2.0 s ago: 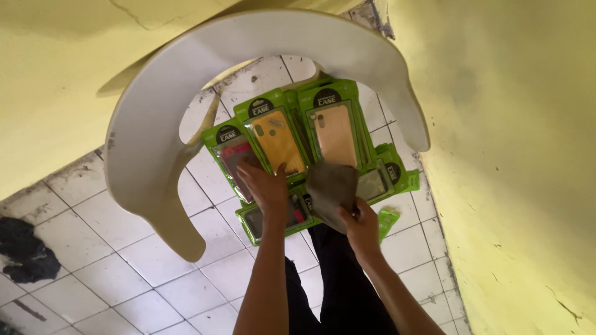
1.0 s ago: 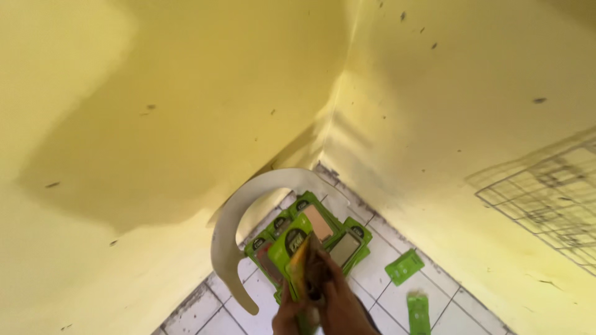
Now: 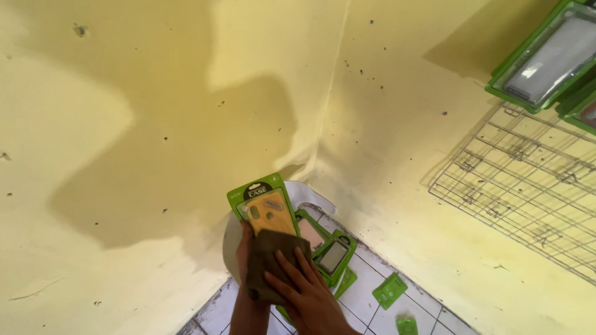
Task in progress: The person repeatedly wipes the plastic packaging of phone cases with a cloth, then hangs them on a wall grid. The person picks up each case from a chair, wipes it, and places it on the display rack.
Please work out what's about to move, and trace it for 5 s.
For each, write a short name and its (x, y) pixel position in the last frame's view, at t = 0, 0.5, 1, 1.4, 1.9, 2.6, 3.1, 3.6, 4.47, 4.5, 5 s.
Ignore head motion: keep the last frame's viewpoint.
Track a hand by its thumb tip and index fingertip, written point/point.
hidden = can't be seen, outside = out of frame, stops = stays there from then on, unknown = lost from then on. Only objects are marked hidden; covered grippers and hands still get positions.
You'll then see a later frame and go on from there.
dark brown cloth: (277, 265) (298, 228) (322, 175) (268, 254) (337, 248) (292, 274) (296, 266) stops
yellow phone case in green packet: (273, 233) (295, 257) (297, 260) (263, 240) (292, 241) (284, 325) (306, 312) outside outside outside outside
left hand: (244, 224)/(267, 209) (288, 237)/(286, 223) (277, 247)/(299, 240) (238, 229)/(269, 211) (275, 249)/(274, 236) (277, 330)/(271, 328) (300, 314)/(298, 311) (411, 334)/(412, 327) outside outside outside
right hand: (282, 303)/(269, 276) (310, 261)/(310, 236) (326, 220)/(317, 192) (268, 293)/(255, 265) (329, 257)/(328, 254) (299, 268)/(300, 263) (323, 270)/(320, 264) outside/(473, 328) outside outside outside

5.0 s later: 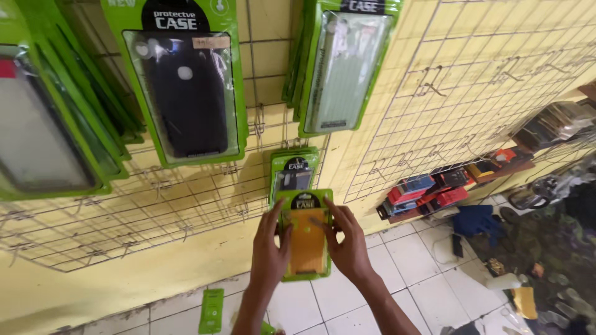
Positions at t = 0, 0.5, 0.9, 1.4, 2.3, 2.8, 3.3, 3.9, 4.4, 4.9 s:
yellow phone case in green packet: (305, 235) (301, 196) (303, 187) (290, 184) hidden hidden hidden hidden hidden hidden
left hand: (289, 227)/(280, 200) (288, 185)/(289, 161) (292, 189)/(288, 168) (246, 246)/(244, 233) outside outside outside outside outside outside
right hand: (326, 227)/(325, 197) (319, 187)/(319, 158) (319, 190)/(319, 161) (299, 239)/(295, 217) outside outside outside outside outside unknown

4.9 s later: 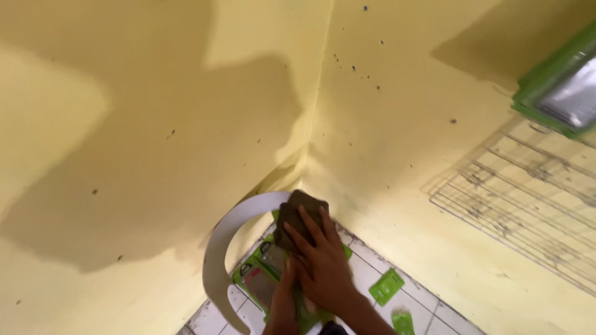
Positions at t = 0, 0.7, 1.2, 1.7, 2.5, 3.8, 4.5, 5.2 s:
dark brown cloth: (300, 221) (323, 325) (295, 285) (275, 281) (329, 299) (308, 289) stops
pink phone case in green packet: (305, 270) (260, 261) (289, 303) (292, 313) (285, 284) outside outside outside
left hand: (285, 263)/(302, 247) (233, 257)/(237, 243) (258, 294)/(278, 281) (263, 294)/(284, 277) (267, 285)/(274, 277) outside outside outside
right hand: (298, 257)/(291, 226) (334, 314)/(327, 302) (299, 318)/(297, 285) (269, 304)/(258, 273) (314, 310)/(316, 311) outside outside outside

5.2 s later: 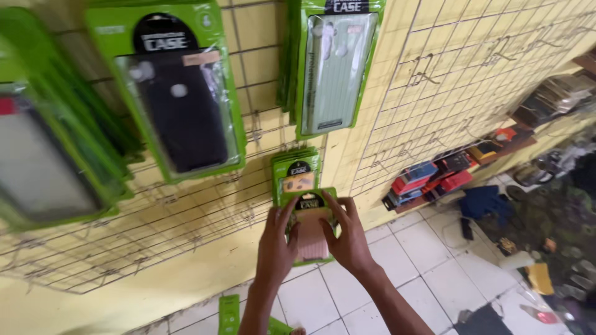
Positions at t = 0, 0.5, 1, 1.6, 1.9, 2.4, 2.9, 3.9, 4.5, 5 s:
pink phone case in green packet: (310, 228) (306, 205) (306, 198) (287, 185) stops
left hand: (299, 226)/(295, 196) (295, 187)/(288, 162) (295, 199)/(276, 172) (225, 305)/(224, 295) outside outside outside outside outside outside
right hand: (323, 223)/(324, 190) (316, 186)/(316, 157) (320, 201)/(321, 170) (290, 271)/(285, 246) outside outside outside outside outside outside

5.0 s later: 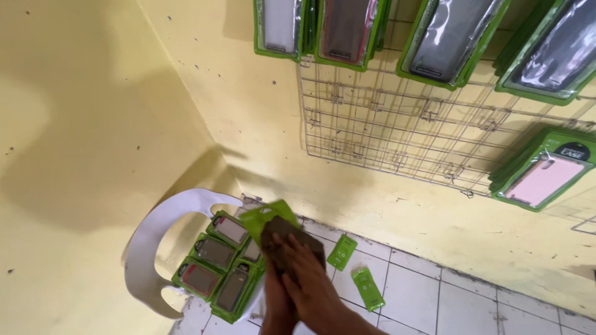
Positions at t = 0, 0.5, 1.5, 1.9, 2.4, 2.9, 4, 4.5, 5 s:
dark brown cloth: (291, 247) (331, 269) (256, 263) (292, 227) (264, 271) (222, 270) hidden hidden hidden
dark phone case with red sticker in green packet: (281, 247) (288, 234) (249, 242) (237, 270) (217, 329) outside outside outside (569, 233)
left hand: (264, 253)/(284, 231) (264, 240)/(264, 222) (216, 237)/(242, 224) (211, 263)/(223, 253) (181, 316)/(191, 307) (189, 324)/(198, 319) (447, 333)/(445, 327) (528, 316)/(518, 315) outside
right hand: (284, 278)/(276, 248) (317, 261)/(316, 253) (259, 300)/(238, 272) (286, 242)/(281, 231) (256, 262)/(263, 263) (224, 260)/(225, 251) outside outside outside

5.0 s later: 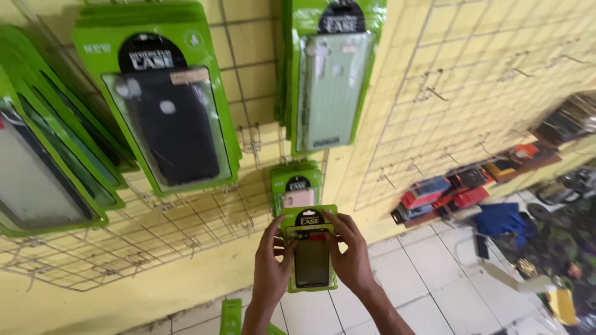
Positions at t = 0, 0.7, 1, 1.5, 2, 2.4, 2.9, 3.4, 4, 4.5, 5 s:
dark phone case with red sticker in green packet: (311, 251) (302, 222) (301, 217) (300, 194) stops
left hand: (295, 244)/(283, 217) (286, 205)/(277, 181) (285, 205)/(274, 182) (273, 226)/(257, 205) outside outside outside outside outside outside outside
right hand: (329, 235)/(324, 210) (315, 198)/(310, 175) (316, 203)/(312, 179) (319, 223)/(317, 199) outside/(206, 329) outside outside outside outside outside outside

